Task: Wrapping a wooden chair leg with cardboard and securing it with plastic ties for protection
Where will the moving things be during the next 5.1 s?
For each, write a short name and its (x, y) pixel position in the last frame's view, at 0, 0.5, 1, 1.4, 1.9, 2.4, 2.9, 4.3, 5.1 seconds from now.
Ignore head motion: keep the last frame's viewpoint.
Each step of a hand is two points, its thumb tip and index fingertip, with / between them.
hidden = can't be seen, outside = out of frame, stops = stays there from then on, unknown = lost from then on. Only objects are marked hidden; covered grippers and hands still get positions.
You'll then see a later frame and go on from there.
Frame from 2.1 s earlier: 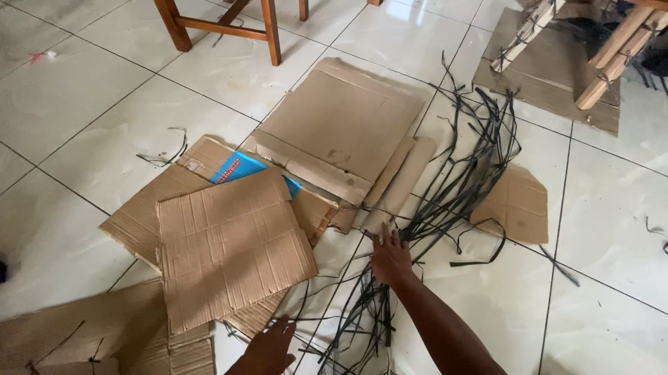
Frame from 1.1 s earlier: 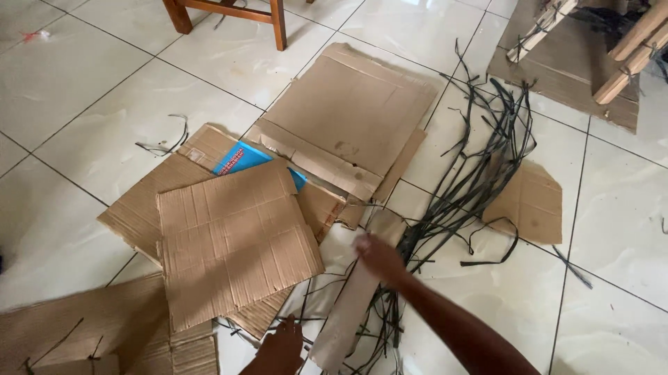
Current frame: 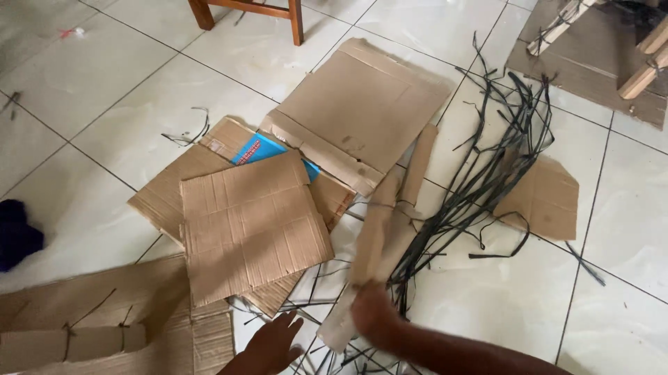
folded brown cardboard piece: (375, 231) (376, 277) (379, 261) (358, 330) outside outside outside outside outside
left hand: (299, 350)/(301, 320) (336, 350)/(341, 361) (315, 369)/(315, 363) outside/(349, 359) outside outside outside outside outside
right hand: (370, 307)/(377, 305) outside/(338, 374) (379, 318)/(359, 312) outside outside outside outside outside outside

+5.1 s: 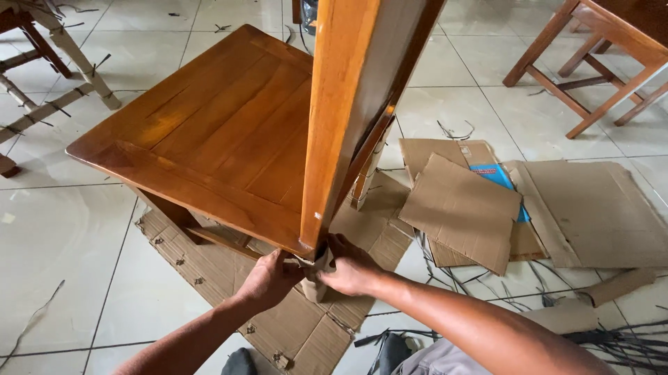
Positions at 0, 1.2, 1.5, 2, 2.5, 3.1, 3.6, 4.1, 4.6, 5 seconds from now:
folded brown cardboard piece: (314, 277) (312, 278) (312, 279) (309, 276) (298, 255) stops
left hand: (304, 273)/(296, 256) (316, 280)/(312, 253) (316, 279)/(310, 267) (320, 277)/(297, 264) (298, 301)/(293, 281) (333, 311)/(331, 294) (379, 307)/(384, 290) (427, 311)/(434, 298) (424, 298)/(426, 289) (428, 324)/(432, 311)
right hand: (318, 273)/(322, 240) (311, 274)/(311, 238) (309, 275)/(310, 234) (306, 271)/(319, 245) (320, 277)/(332, 238) (368, 290)/(371, 274) (416, 317)/(421, 299) (481, 363)/(489, 350) (551, 372)/(553, 369) (566, 354)/(559, 340)

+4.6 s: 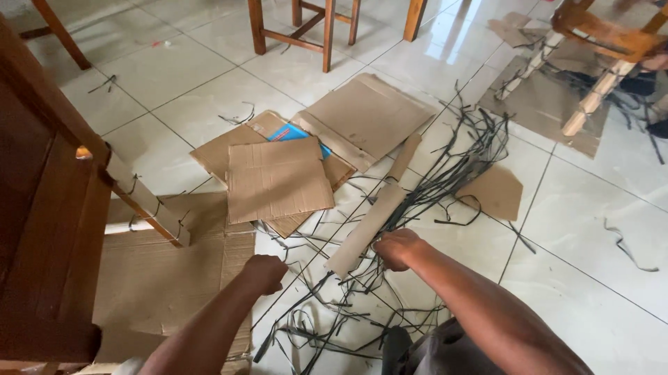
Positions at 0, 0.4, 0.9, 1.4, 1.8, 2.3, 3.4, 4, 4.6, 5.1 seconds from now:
long black plastic tie: (293, 309) (293, 309) (314, 297) (337, 267) (326, 247) (292, 277) (233, 285) stops
thin black plastic tie: hidden hidden hidden hidden hidden hidden (341, 307) (320, 311) (320, 313) (327, 307)
left hand: (278, 288)/(277, 278) (308, 297)/(306, 283) (314, 311)/(315, 303) (347, 262)/(348, 257) (325, 233)/(327, 229) (286, 249)/(280, 244) (341, 323)/(340, 307) (311, 313)/(310, 307) (311, 316)/(312, 308) (325, 307)/(328, 308)
right hand: (388, 262)/(389, 258) (382, 245)/(376, 238) (380, 250)/(376, 246) (364, 254)/(354, 244) (352, 250)/(359, 254) (367, 247)/(376, 249) (383, 255)/(379, 251) (400, 287)/(398, 283) (372, 325)/(376, 306) (334, 327)/(327, 317)

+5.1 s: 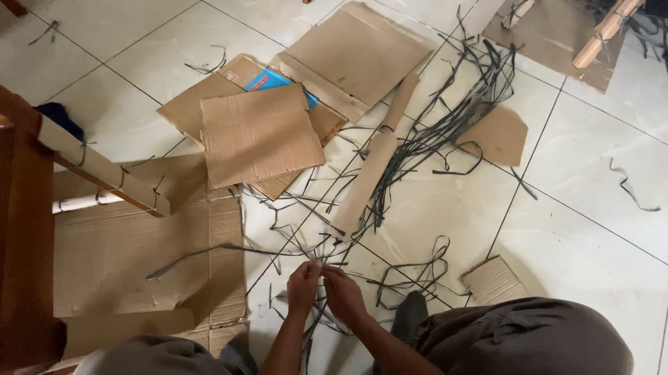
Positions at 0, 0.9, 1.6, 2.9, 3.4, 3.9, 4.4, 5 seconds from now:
thin black plastic tie: (319, 265) (290, 275) (270, 262) (320, 271) (323, 304) (316, 300) (316, 310) (317, 287)
left hand: (317, 265)/(321, 265) (239, 256)/(244, 253) (241, 249)/(246, 247) (315, 278)/(329, 284) (313, 270)/(318, 285) (308, 284)/(308, 284) (307, 296)/(295, 284) (289, 283)/(288, 275)
right hand: (327, 284)/(320, 275) (331, 268)/(330, 278) (355, 262)/(354, 265) (328, 294)/(318, 282) (322, 328)/(328, 334) (350, 362)/(345, 364) (328, 321)/(336, 327) (325, 297)/(327, 292)

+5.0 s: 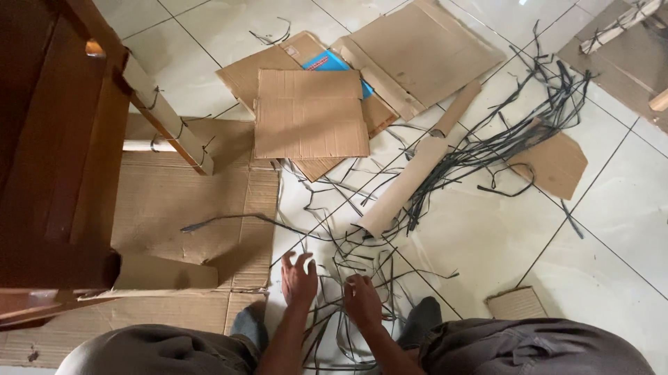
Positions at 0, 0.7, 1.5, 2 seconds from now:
thin black plastic tie: (340, 275) (336, 265) (245, 256) (178, 263)
left hand: (314, 265)/(313, 257) (326, 265)/(327, 255) (267, 288)/(268, 284) (169, 326)/(139, 318)
right hand: (347, 287)/(349, 282) (350, 269)/(346, 272) (260, 259)/(258, 256) (191, 264)/(189, 260)

